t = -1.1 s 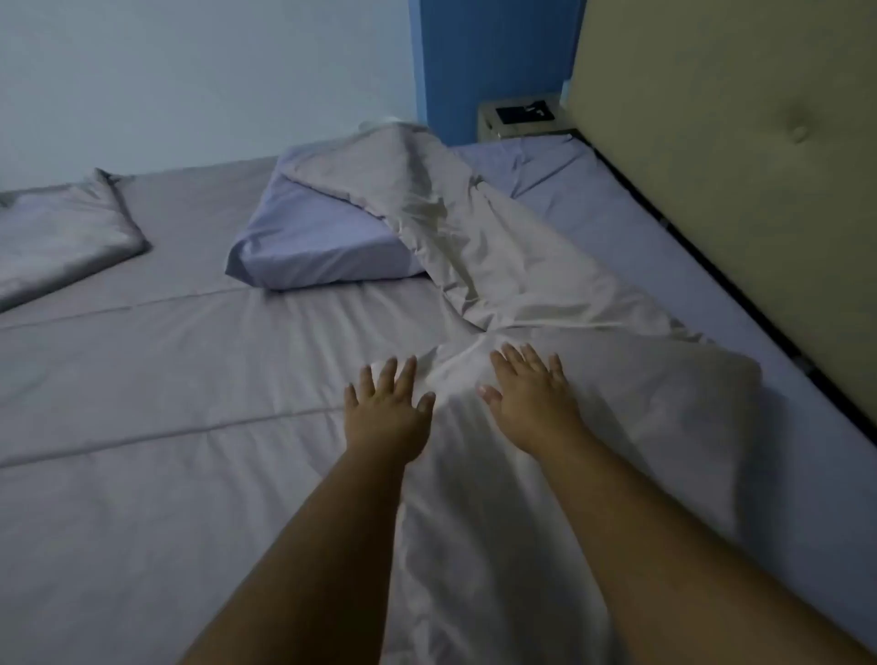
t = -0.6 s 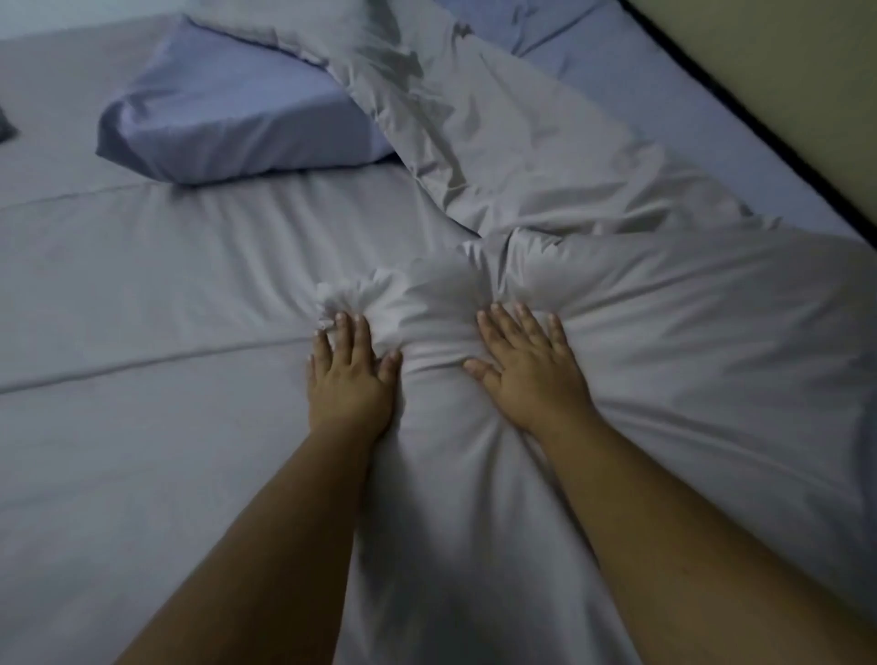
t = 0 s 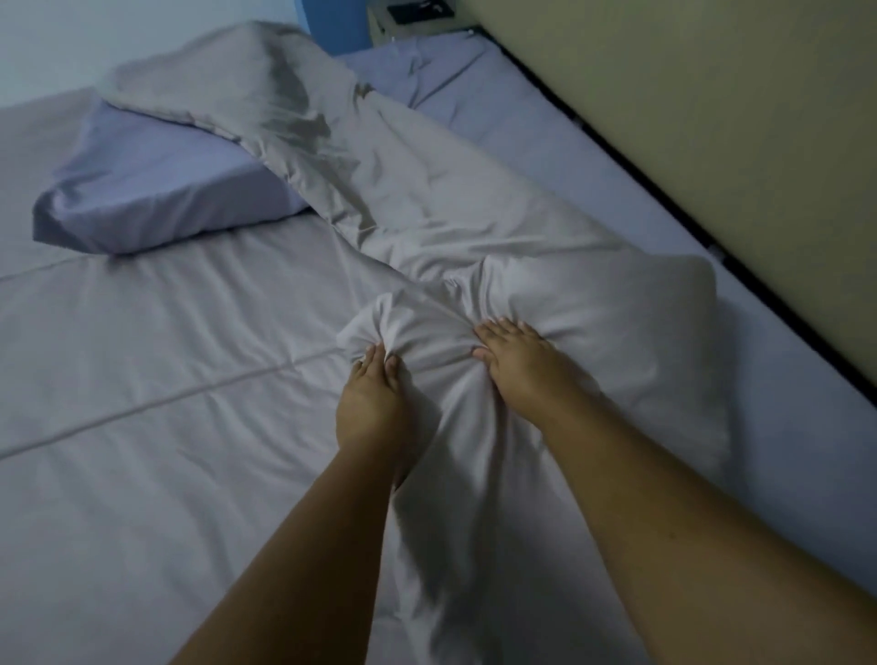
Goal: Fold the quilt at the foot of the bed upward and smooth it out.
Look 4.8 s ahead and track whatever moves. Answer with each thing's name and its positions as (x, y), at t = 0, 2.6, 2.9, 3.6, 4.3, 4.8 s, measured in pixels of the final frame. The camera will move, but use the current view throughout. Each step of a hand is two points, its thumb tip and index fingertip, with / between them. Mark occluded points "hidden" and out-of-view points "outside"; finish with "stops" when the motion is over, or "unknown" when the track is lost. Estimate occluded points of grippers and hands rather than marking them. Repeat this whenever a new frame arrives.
grey quilt: (295, 350) outside outside outside (809, 498) (766, 519)
right hand: (475, 344)/(476, 318) outside outside outside outside outside

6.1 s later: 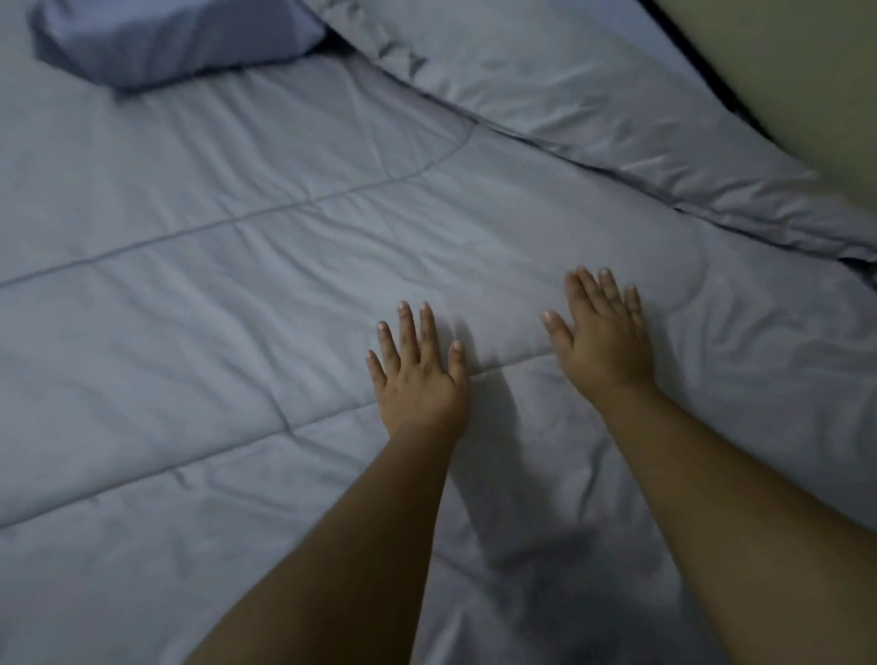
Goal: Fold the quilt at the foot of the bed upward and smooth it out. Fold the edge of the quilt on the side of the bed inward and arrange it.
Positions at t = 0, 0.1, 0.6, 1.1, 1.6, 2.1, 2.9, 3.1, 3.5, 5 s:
grey quilt: (329, 302) (329, 302) (329, 302) (329, 302) (329, 302) (37, 342) (90, 394) (99, 390) (59, 456) outside
left hand: (454, 340)/(421, 303) (399, 336)/(364, 303) (142, 354)/(109, 324) outside outside outside outside outside outside outside
right hand: (550, 312)/(572, 274) (489, 304)/(511, 271) (200, 295)/(238, 268) outside outside outside outside outside outside outside

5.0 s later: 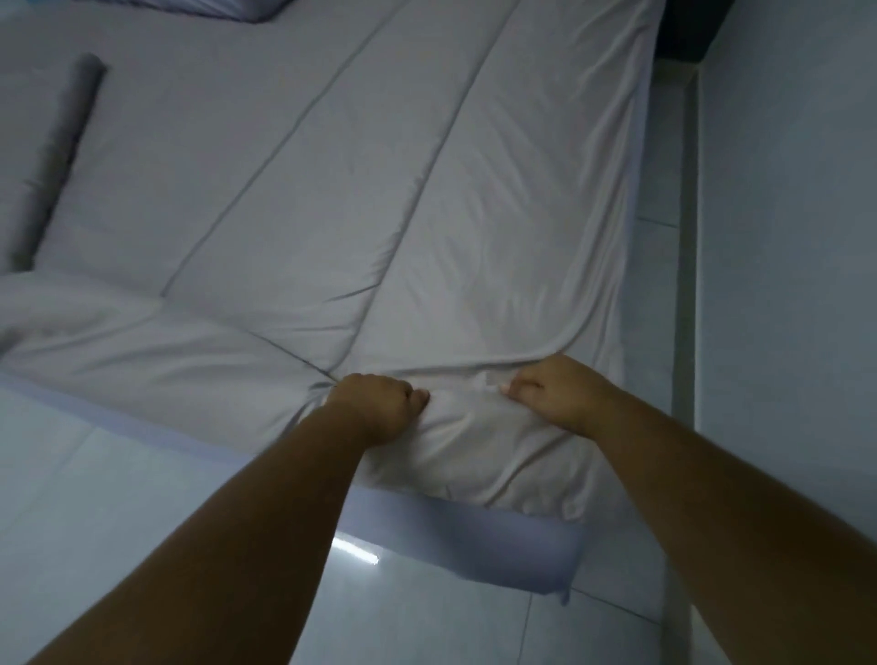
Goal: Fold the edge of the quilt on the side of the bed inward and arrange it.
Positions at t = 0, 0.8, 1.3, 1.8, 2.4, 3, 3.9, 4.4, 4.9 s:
grey quilt: (370, 206) (338, 299) (368, 310) (327, 277) (238, 224) (104, 154) (75, 71) (101, 117) (47, 107)
left hand: (424, 387)/(403, 400) (362, 631)/(369, 593) (244, 451)/(263, 467) (178, 428)/(206, 447) (77, 386)/(129, 414) outside outside (27, 90)/(35, 79) outside
right hand: (499, 380)/(504, 399) (436, 427)/(436, 377) (384, 417)/(387, 372) (293, 391)/(315, 348) (167, 318)/(182, 285) (45, 236)/(65, 208) (10, 76)/(41, 65) (65, 109)/(102, 103) (13, 121)/(41, 117)

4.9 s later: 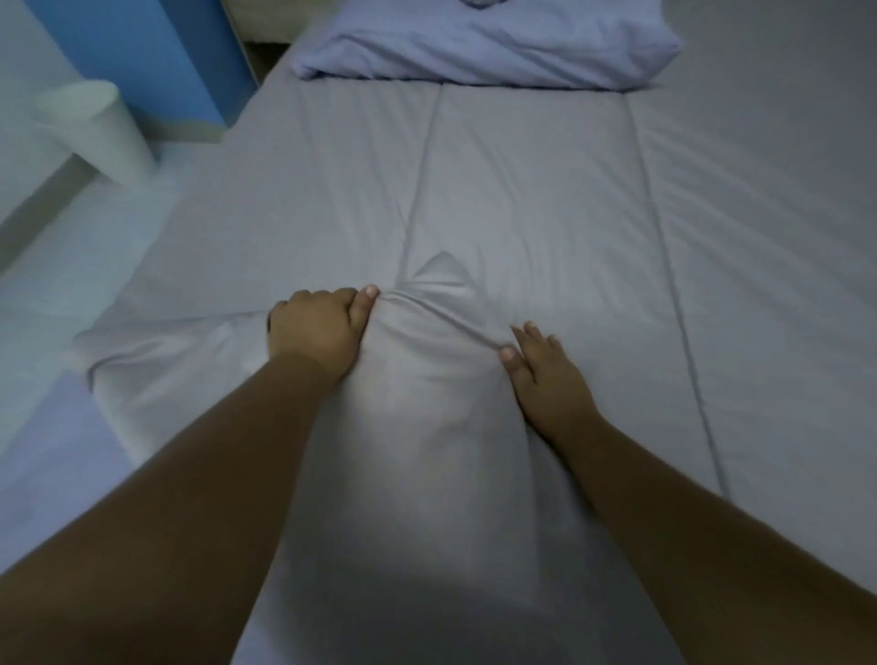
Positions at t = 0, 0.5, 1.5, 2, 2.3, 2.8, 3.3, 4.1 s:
grey quilt: (521, 302) (382, 455) (152, 437) (247, 292) (277, 233) (311, 246) (329, 250) (348, 129)
left hand: (369, 290)/(349, 302) outside outside (55, 355)/(68, 383) (74, 306)/(101, 347) (154, 237)/(169, 259) (169, 186)/(189, 226) (258, 97)/(250, 117)
right hand: (505, 349)/(511, 321) outside/(147, 606) (98, 485)/(120, 431) (147, 334)/(178, 299) (170, 286)/(209, 261) (190, 233)/(231, 217) (175, 213)/(243, 207) (279, 90)/(321, 94)

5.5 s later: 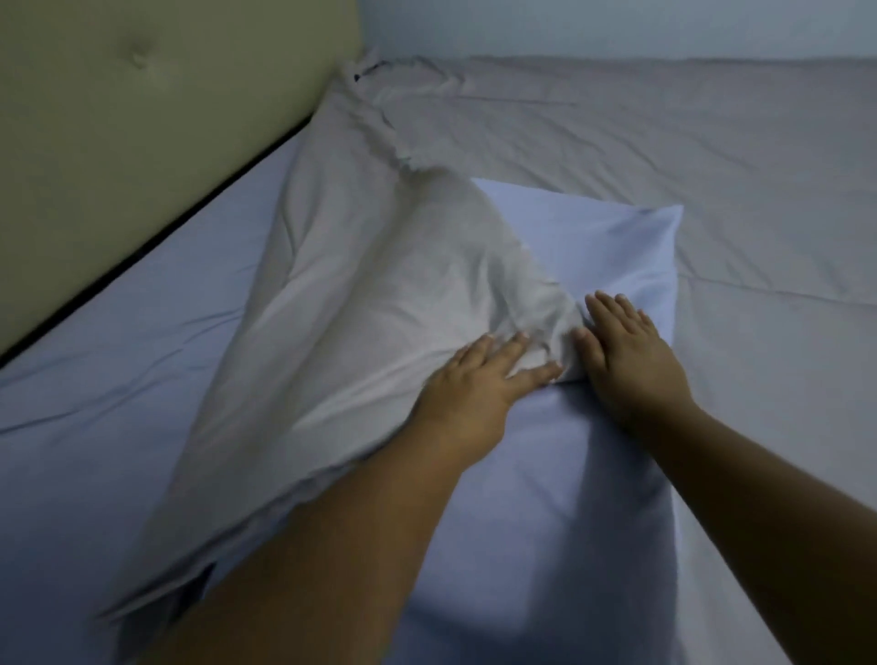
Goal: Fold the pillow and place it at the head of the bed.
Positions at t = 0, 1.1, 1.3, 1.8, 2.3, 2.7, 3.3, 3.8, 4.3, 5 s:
grey quilt: (603, 171) (85, 271) (92, 326) (133, 374) (122, 369) (97, 376) (685, 187) stops
lavender pillow: (548, 439) (548, 439) (548, 439) (548, 439) (548, 439) (548, 439) (548, 439) (548, 439) (495, 396) (482, 430)
left hand: (494, 385)/(556, 358) outside outside outside outside outside outside (281, 275)/(271, 234) (410, 288)/(372, 299) (374, 368)/(340, 354)
right hand: (577, 328)/(590, 295) (41, 342)/(79, 311) outside/(24, 370) outside/(30, 417) outside/(3, 423) outside (23, 384)/(57, 343) (368, 283)/(395, 248) (641, 339)/(653, 353) (620, 409)/(643, 413)

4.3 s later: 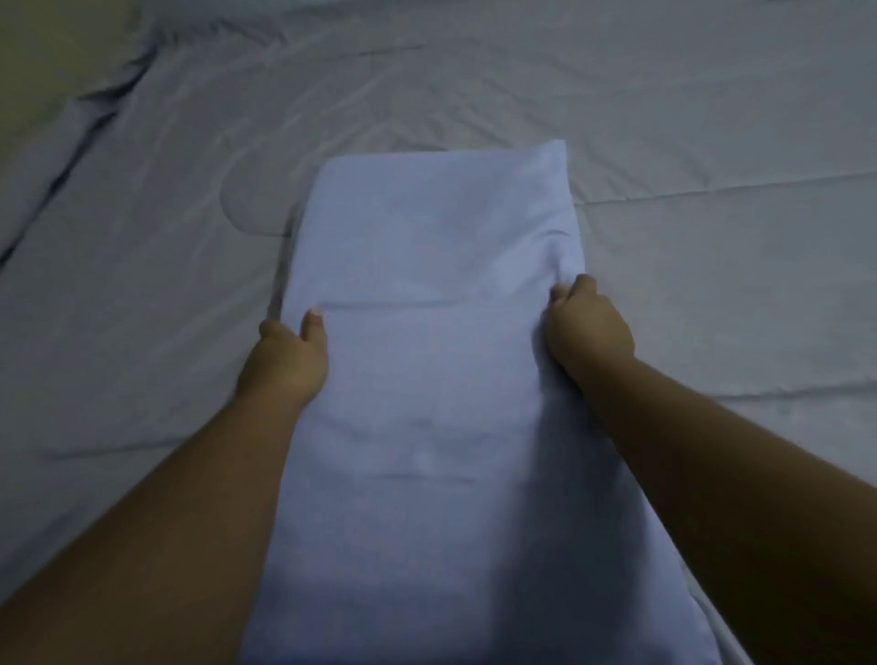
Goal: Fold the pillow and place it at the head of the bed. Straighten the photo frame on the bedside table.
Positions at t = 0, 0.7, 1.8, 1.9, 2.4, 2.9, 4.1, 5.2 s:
lavender pillow: (445, 398) (445, 444) (451, 456) (446, 455) (403, 435) outside outside outside
left hand: (310, 310)/(270, 333) (302, 421)/(254, 418) (375, 374)/(350, 327) (335, 376)/(300, 338) (246, 352)/(249, 388) outside outside unknown
right hand: (565, 288)/(578, 296) (572, 370)/(592, 364) (507, 350)/(531, 304) (513, 348)/(539, 305) (532, 304)/(552, 323) (137, 299)/(165, 309) outside unknown

